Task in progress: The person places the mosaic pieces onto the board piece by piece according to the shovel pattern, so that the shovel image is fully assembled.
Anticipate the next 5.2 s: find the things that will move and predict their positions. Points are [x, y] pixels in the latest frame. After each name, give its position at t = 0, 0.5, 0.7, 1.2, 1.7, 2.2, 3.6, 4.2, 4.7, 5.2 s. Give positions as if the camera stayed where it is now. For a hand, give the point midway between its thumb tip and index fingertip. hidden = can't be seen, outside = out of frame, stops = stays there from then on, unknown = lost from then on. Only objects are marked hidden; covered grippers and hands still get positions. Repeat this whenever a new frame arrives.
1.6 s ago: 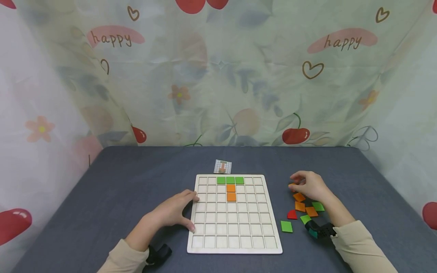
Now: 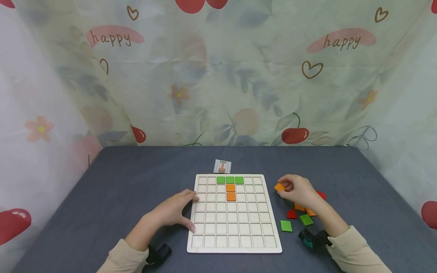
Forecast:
orange square tile: [280, 187] [269, 192] [265, 196] [256, 199] [243, 203] [234, 205] stops
right hand: [276, 187] [266, 191] [262, 194] [254, 198] [242, 202] [234, 204] [243, 198] [283, 188] [294, 193] [292, 190]

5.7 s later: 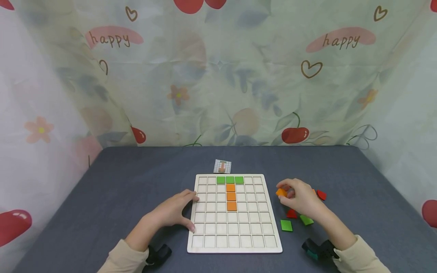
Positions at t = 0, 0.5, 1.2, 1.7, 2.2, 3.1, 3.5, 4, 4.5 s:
orange square tile: [282, 193] [267, 199] [250, 208] [241, 212] [235, 216] stops
right hand: [276, 191] [262, 197] [246, 209] [239, 211] [235, 214] [233, 214] [233, 213] [253, 199] [283, 193]

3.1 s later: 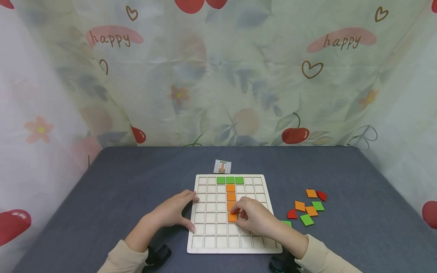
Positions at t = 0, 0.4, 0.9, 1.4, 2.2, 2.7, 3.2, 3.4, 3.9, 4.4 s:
orange square tile: [300, 206] [300, 206] [300, 206] [300, 206] [299, 205] [291, 200] [277, 203] [272, 205] [259, 210] [252, 214]
right hand: [233, 215] [233, 214] [253, 200] [283, 193] [293, 204] [284, 200] [271, 201] [265, 203] [255, 210] [248, 214]

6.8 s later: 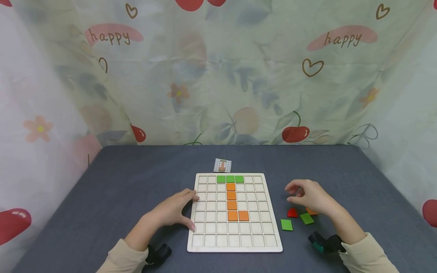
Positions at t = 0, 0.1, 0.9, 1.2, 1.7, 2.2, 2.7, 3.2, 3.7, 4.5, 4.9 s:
orange square tile: hidden hidden [311, 191] [310, 190] [297, 189] [283, 191] [269, 196] [253, 203] [243, 209] [232, 212] [227, 212]
right hand: [283, 194] [292, 191] [305, 191] [303, 189] [291, 189] [276, 190] [264, 195] [249, 203] [240, 208] [229, 211] [225, 209]

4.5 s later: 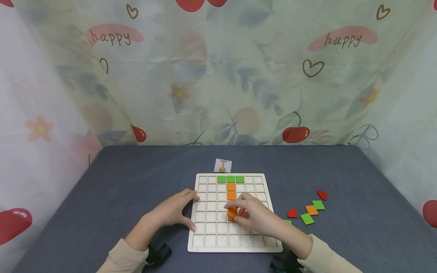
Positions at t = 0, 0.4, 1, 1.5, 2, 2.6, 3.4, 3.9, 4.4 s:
orange square tile: [232, 212] [227, 212] [223, 214] stops
right hand: [229, 211] [225, 209] [223, 212] [222, 212] [230, 206] [274, 198] [306, 209] [305, 209] [301, 204]

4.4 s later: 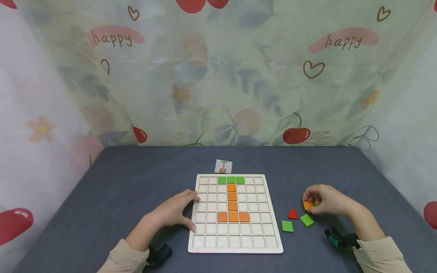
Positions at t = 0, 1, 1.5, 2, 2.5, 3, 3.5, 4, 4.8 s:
orange square tile: [308, 205] [277, 205] [264, 210] [253, 214] [244, 220] [237, 226] stops
right hand: [302, 205] [270, 204] [260, 210] [250, 214] [243, 218] [237, 223] [235, 225] [235, 224] [272, 214]

